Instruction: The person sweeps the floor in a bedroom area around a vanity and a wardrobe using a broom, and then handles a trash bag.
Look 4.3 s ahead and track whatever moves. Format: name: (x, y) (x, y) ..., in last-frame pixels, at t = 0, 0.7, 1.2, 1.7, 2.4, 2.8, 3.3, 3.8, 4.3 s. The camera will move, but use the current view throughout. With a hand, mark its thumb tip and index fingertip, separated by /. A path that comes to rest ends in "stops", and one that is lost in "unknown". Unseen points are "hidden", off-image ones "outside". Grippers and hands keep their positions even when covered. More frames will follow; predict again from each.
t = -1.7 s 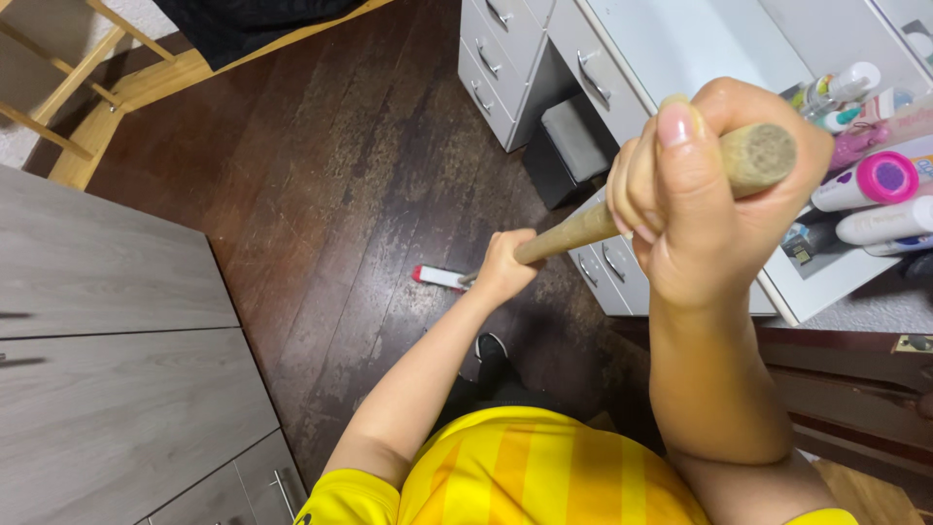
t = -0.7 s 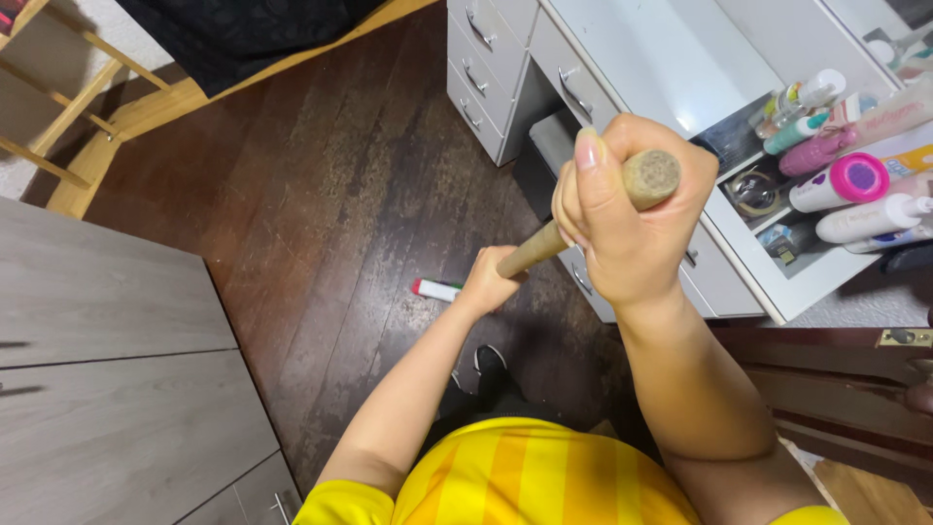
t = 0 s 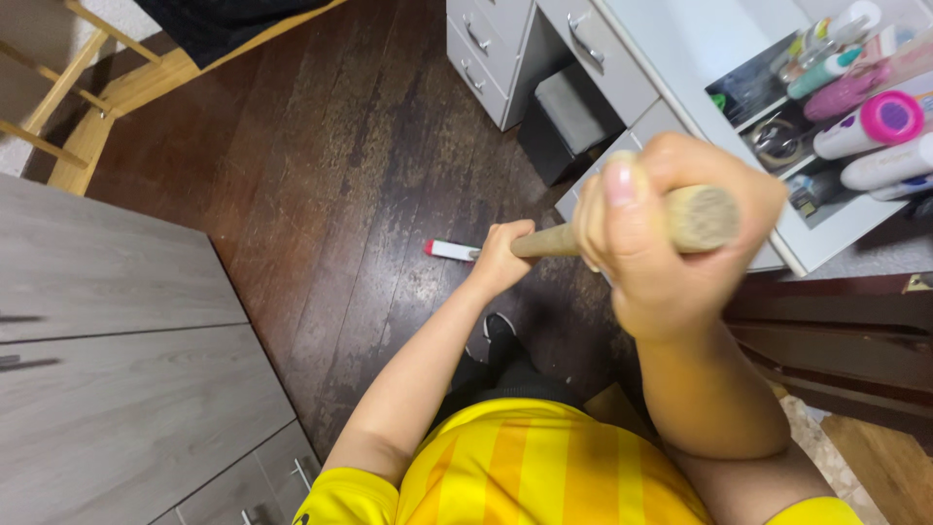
wooden-handled broom: (531, 245) (518, 286) (559, 295) (640, 286) (666, 347) (689, 343) (647, 351) (466, 292) (403, 313)
left hand: (541, 248)/(526, 246) (530, 274)/(515, 276) (560, 288)/(546, 287) (628, 280)/(614, 273) (627, 345)/(621, 342) (645, 329)/(636, 323) (612, 334)/(603, 329) (469, 254)/(456, 269) (427, 274)/(418, 293)
right hand: (626, 155)/(634, 233) (673, 226)/(677, 314) (775, 258)/(753, 331) (810, 291)/(789, 352) outside/(900, 413) outside outside/(912, 442) (519, 363)/(549, 391) (378, 377)/(421, 397)

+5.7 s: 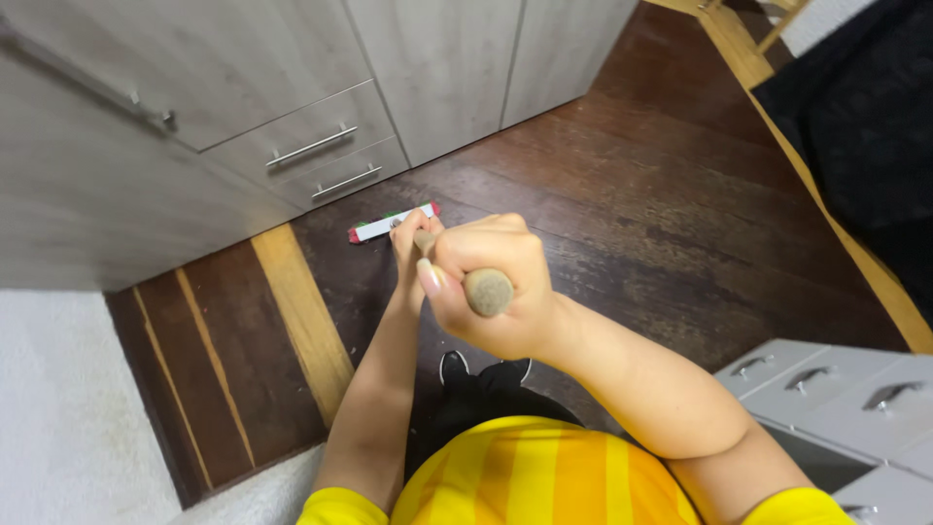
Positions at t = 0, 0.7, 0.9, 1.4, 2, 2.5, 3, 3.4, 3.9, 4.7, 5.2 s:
wooden-handled broom: (424, 242) (335, 295) (383, 316) (455, 379) (480, 407) (437, 382) (451, 434) (458, 462) (393, 478) (178, 436) (167, 447)
left hand: (437, 219)/(422, 238) (428, 265)/(419, 274) (435, 277)/(422, 287) (474, 317)/(464, 331) (477, 332)/(467, 355) (441, 319)/(434, 340) (465, 361)/(457, 379) (471, 375)/(462, 397) (413, 370)/(412, 400) (235, 349)/(240, 370) (246, 352)/(245, 379)
right hand: (429, 270)/(469, 297) (296, 341)/(353, 369) (311, 368)/(369, 398) (432, 467)/(490, 492) outside (451, 492)/(508, 510) outside outside outside outside outside

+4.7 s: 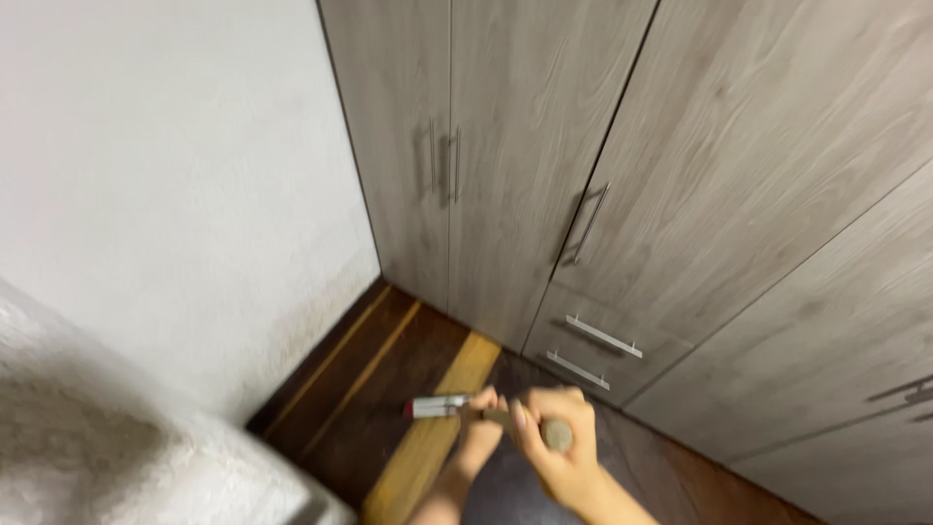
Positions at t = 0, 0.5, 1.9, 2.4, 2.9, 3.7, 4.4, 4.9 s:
wooden-handled broom: (494, 416) (483, 414) outside outside (624, 434) (621, 424) (635, 508) outside
left hand: (503, 396)/(491, 411) (507, 405)/(487, 419) outside (577, 519)/outside (615, 426)/(599, 426) (636, 423)/(625, 419) (634, 483)/(625, 494) outside
right hand: (512, 405)/(535, 437) (486, 389)/(506, 421) (559, 521)/outside (695, 511)/outside (680, 445)/(700, 479) (667, 397)/(678, 434) (699, 457)/(719, 513) (734, 495)/outside

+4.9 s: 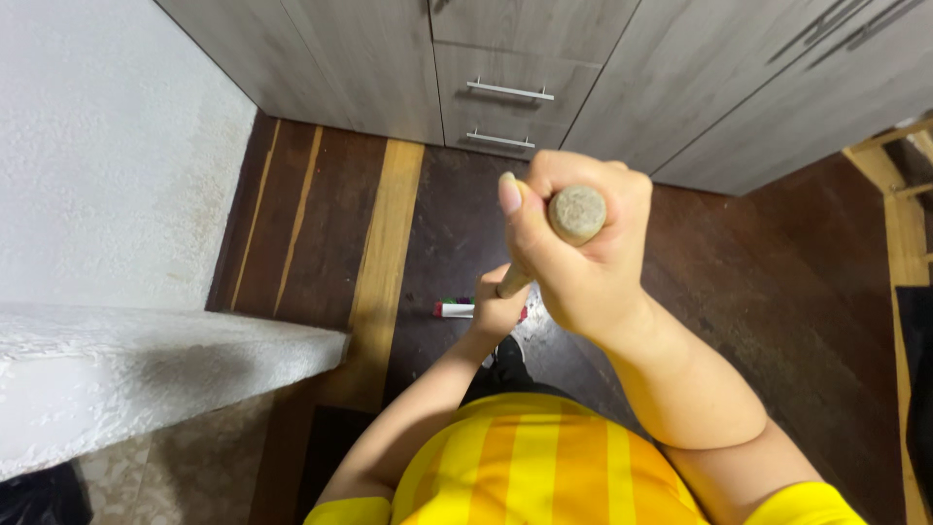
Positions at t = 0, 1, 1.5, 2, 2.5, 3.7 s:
wooden-handled broom: (512, 283) (395, 300) (396, 296) (413, 325) (454, 369) (390, 492)
left hand: (529, 276)/(527, 283) (412, 270)/(403, 293) (406, 264)/(404, 284) (424, 286)/(422, 307) (461, 319)/(461, 336) (381, 407)/(396, 429)
right hand: (507, 184)/(544, 241) (363, 341)/(402, 361) (369, 311)/(411, 323) (387, 357)/(433, 370) (403, 425)/(456, 436) outside

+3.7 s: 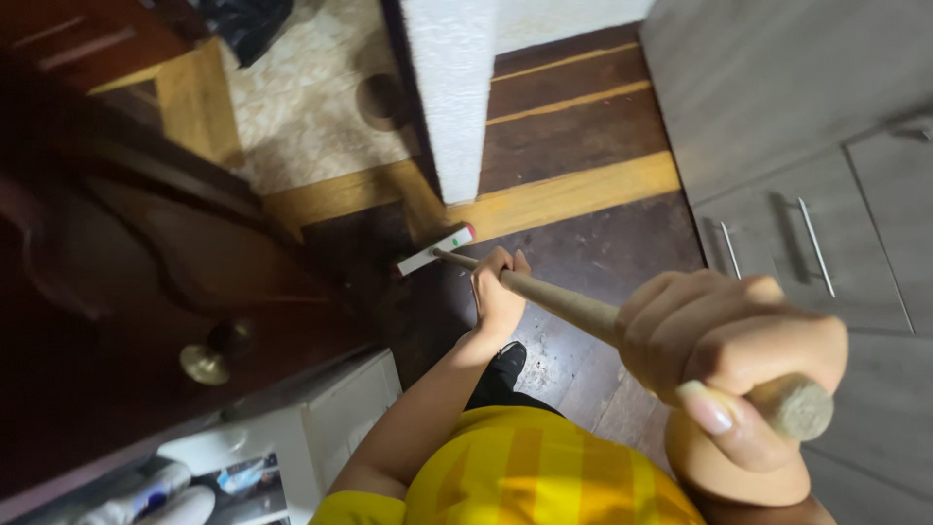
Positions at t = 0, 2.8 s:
wooden-handled broom: (528, 287) (461, 268)
left hand: (521, 252)/(508, 274) (450, 245)/(440, 262)

